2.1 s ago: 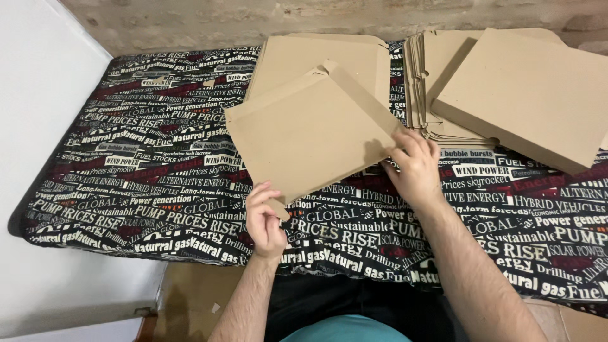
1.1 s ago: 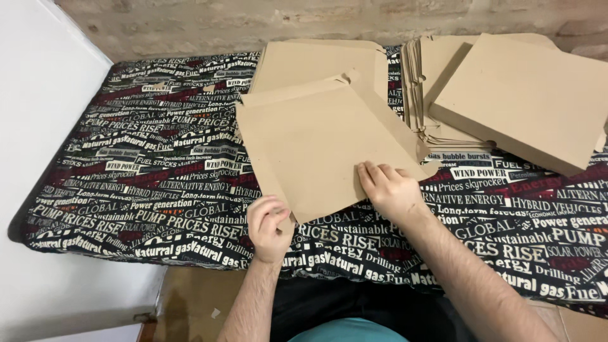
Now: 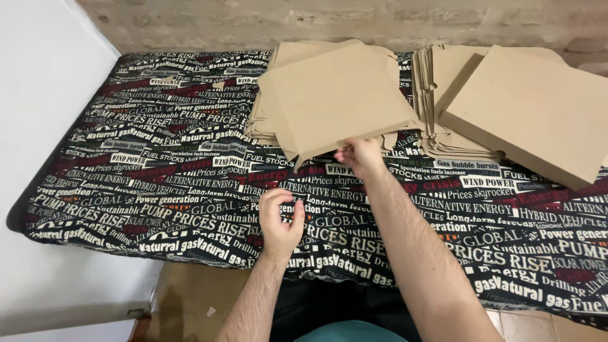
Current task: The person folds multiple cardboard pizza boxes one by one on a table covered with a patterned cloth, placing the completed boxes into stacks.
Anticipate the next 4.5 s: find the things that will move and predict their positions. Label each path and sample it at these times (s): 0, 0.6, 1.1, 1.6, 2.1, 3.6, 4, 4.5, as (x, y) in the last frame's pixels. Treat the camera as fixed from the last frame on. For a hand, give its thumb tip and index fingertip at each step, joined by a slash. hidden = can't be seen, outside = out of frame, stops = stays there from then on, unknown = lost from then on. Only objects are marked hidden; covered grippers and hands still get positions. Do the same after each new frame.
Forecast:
flat brown cardboard pizza box base: (334, 100) (340, 93) (329, 89) stops
brown cardboard pizza box lid: (532, 109) (532, 109) (532, 109) (532, 109) (532, 109) (532, 109) (534, 107) outside
left hand: (300, 199)/(294, 201) (299, 200)/(295, 203) (304, 204)/(301, 207) (307, 206)/(303, 209) (306, 206)/(305, 210) (315, 208)/(315, 211) stops
right hand: (345, 140)/(346, 143) (336, 133)/(332, 137) (315, 131)/(300, 140) (319, 130)/(307, 137) (307, 125)/(313, 134) (430, 124)/(435, 119) (564, 161)/(591, 178) outside

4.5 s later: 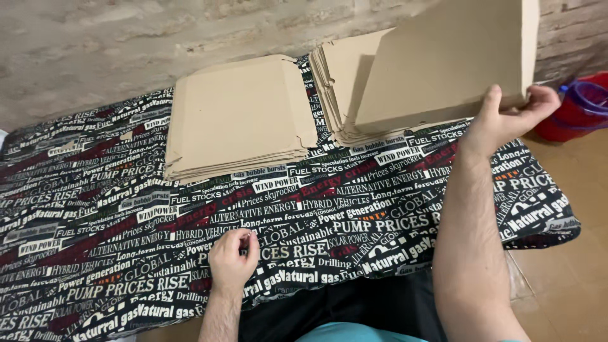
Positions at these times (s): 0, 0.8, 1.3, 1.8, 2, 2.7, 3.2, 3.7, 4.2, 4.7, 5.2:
brown cardboard pizza box lid: (448, 59) (328, 126) (329, 125) (327, 121) (327, 123) (279, 133) (265, 140) (251, 133) (301, 139) (300, 136) (270, 137)
left hand: (252, 233)/(250, 234) (260, 231)/(259, 232) (291, 199)/(289, 190) (292, 196)/(290, 193) (292, 196)/(291, 193) (209, 189)/(212, 186) (226, 185)/(186, 190) (216, 179)/(202, 174) (262, 186)/(251, 169) (285, 201)/(282, 201) (195, 199)/(199, 197)
right hand: (496, 94)/(529, 92) (282, 188)/(276, 183) (307, 187)/(307, 177) (304, 189)/(301, 186) (302, 190)/(301, 185) (362, 132)/(365, 123) (346, 166)/(336, 155) (319, 174)/(319, 174) (298, 192)/(290, 192) (294, 191)/(293, 187) (353, 136)/(375, 114)

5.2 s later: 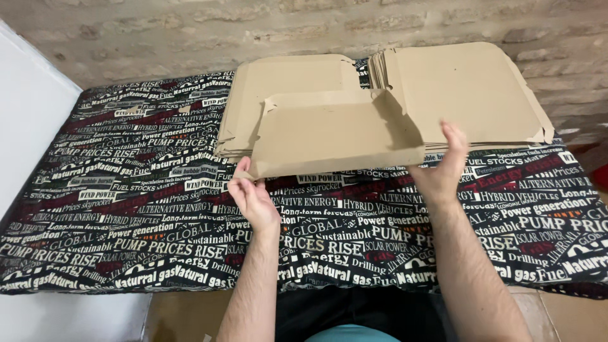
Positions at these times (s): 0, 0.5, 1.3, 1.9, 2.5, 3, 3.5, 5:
brown cardboard pizza box lid: (333, 133) (330, 129) (380, 135) (367, 132) (341, 134) (359, 140) (357, 139) (327, 139)
left hand: (242, 180)/(246, 179) (255, 171)/(219, 166) (324, 193)/(322, 186) (293, 181)/(294, 182) (233, 178)/(228, 174) (322, 195)/(316, 190) (322, 196)/(321, 194) (247, 179)/(222, 177)
right hand: (406, 147)/(437, 128) (386, 159)/(388, 161) (342, 185)/(334, 187) (369, 166)/(365, 160) (395, 152)/(402, 152) (344, 184)/(331, 183) (350, 181)/(332, 180) (384, 160)/(393, 163)

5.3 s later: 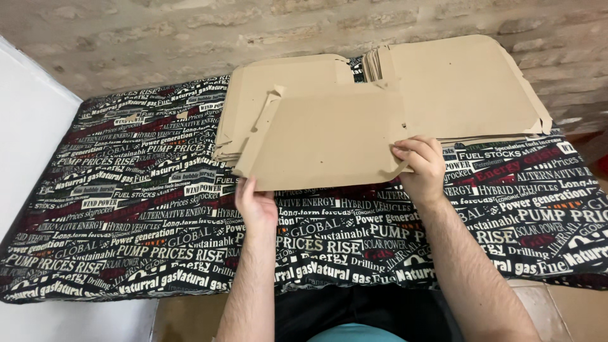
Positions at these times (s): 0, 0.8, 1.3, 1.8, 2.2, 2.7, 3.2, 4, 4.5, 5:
brown cardboard pizza box lid: (328, 136) (315, 142) (325, 138) (434, 51) (478, 89) (458, 89) (452, 90) (455, 87) stops
left hand: (255, 178)/(243, 172) (254, 177)/(244, 174) (285, 188)/(286, 173) (290, 189)/(303, 183) (284, 187)/(295, 182) (278, 184)/(291, 180) (278, 184)/(290, 180) (278, 185)/(291, 182) stops
right hand: (389, 150)/(393, 152) (387, 177)/(389, 181) (343, 163)/(335, 152) (497, 74)/(501, 70) (490, 132)/(487, 129) (474, 118)/(482, 123) (454, 117)/(468, 138) (401, 146)/(412, 121) (394, 148)/(412, 117) (389, 158)/(393, 135)

